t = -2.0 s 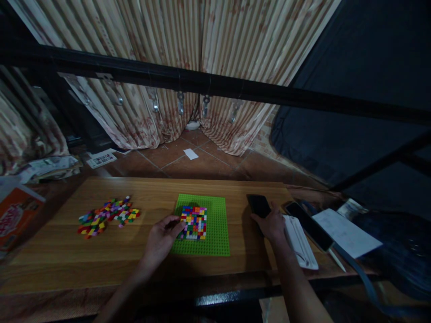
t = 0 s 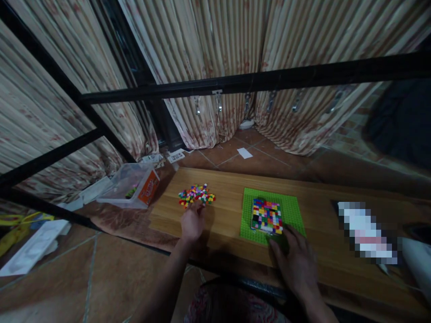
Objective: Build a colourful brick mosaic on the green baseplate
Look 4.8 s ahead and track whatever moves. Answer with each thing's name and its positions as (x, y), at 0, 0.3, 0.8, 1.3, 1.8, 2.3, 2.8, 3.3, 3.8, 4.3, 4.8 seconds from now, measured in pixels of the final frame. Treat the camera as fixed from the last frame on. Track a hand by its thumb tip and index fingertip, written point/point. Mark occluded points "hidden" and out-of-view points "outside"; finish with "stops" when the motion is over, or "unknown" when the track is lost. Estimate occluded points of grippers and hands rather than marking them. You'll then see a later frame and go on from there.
small yellow brick: hidden hidden hidden hidden hidden hidden hidden hidden hidden (242, 218) (254, 217)
left hand: (202, 209)/(203, 204) (202, 205)/(205, 206) (253, 219)/(256, 221) (255, 219)/(259, 217) (254, 217)/(255, 213) (256, 217)/(256, 211) (254, 217)/(254, 211) (186, 210)/(189, 206) (192, 204)/(192, 201) (242, 222)/(244, 219) (255, 222)/(257, 217)

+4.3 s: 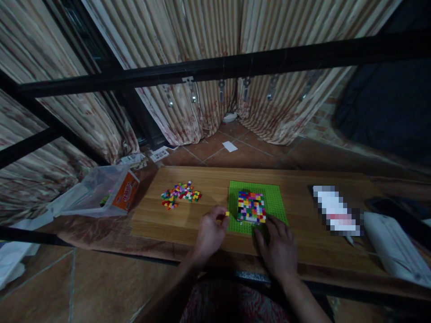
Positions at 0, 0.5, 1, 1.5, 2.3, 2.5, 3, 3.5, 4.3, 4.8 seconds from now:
small yellow brick: (227, 214) (238, 211) (236, 208) (238, 205) (240, 203) (239, 205) (240, 204) (240, 204) (237, 210) hidden
left hand: (227, 217)/(229, 214) (240, 216)/(241, 211) (238, 212)/(237, 207) (241, 208)/(240, 207) (241, 207)/(240, 206) (241, 208)/(240, 207) (243, 211)/(241, 206) (242, 210)/(240, 206) (242, 215)/(237, 208) (200, 224)/(201, 217)

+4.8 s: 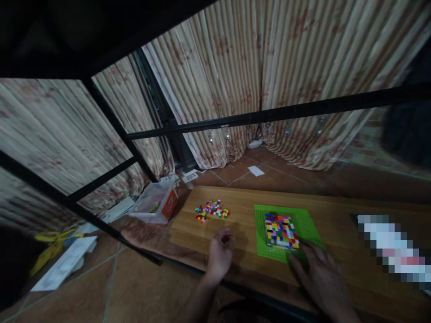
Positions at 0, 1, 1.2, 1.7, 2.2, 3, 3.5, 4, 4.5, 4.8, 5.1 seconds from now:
small red brick: hidden hidden (229, 235) (262, 237) (261, 238) (273, 232) (273, 232) hidden hidden hidden hidden
left hand: (230, 238)/(231, 231) (205, 226)/(205, 226) (230, 236)/(231, 232) (261, 238)/(263, 238) (260, 237)/(262, 240) (272, 234)/(276, 235) (272, 234)/(276, 234) (271, 234)/(277, 235) (274, 235)/(279, 235) (275, 236)/(280, 237) (273, 236)/(280, 238)

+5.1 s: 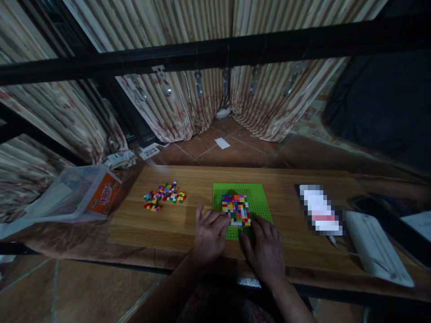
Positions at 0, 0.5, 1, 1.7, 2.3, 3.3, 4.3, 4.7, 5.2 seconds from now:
small orange-red brick: hidden hidden hidden hidden hidden hidden (188, 216) (230, 250) (239, 265)
left hand: (226, 222)/(233, 223) (226, 222)/(232, 223) (227, 229)/(231, 219) (208, 229)/(209, 216) (162, 215)/(164, 212) (178, 206)/(181, 206) (184, 219)/(188, 216) (225, 254)/(230, 250) (236, 272)/(235, 268)
right hand: (244, 234)/(248, 221) (244, 234)/(248, 221) (244, 234)/(248, 221) (243, 235)/(249, 222) (243, 236)/(249, 224) (243, 235)/(249, 223) (243, 235)/(249, 220) (233, 260)/(229, 249) (241, 266)/(237, 272)

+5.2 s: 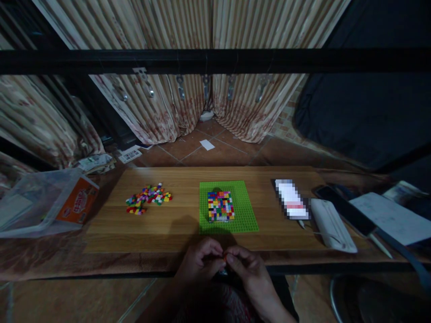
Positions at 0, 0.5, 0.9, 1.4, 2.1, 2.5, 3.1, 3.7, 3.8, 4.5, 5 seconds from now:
small orange-red brick: (224, 256) (243, 228) (234, 217) (232, 216) (231, 214) (233, 216) (233, 214) (230, 214) stops
left hand: (222, 263)/(221, 260) (196, 234)/(200, 231) (192, 228)/(195, 228) (192, 228)/(196, 228) (190, 227)/(193, 226) (214, 226)/(219, 226) (233, 219)/(235, 219) (228, 219)/(230, 211) (227, 219)/(230, 211) (227, 220)/(230, 211) (226, 224)/(230, 213)
right hand: (226, 255)/(223, 262) (244, 231)/(243, 228) (236, 220)/(234, 219) (232, 217)/(234, 216) (231, 216)/(233, 216) (246, 220)/(245, 222) (242, 217)/(240, 218) (237, 218)/(232, 215) (236, 220)/(230, 215) stops

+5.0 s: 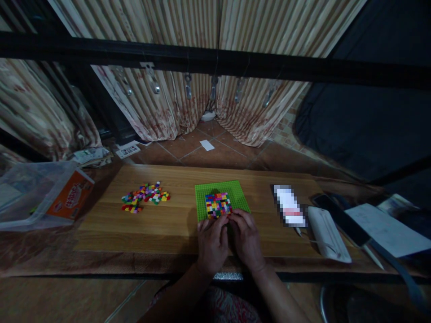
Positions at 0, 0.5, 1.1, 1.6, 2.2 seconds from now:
left hand: (224, 227)/(229, 217) (223, 227)/(228, 217) (221, 228)/(226, 218) (206, 225)/(201, 203) (163, 208)/(167, 196)
right hand: (233, 222)/(227, 218) (234, 219)/(227, 217) (230, 215)/(231, 210) unknown

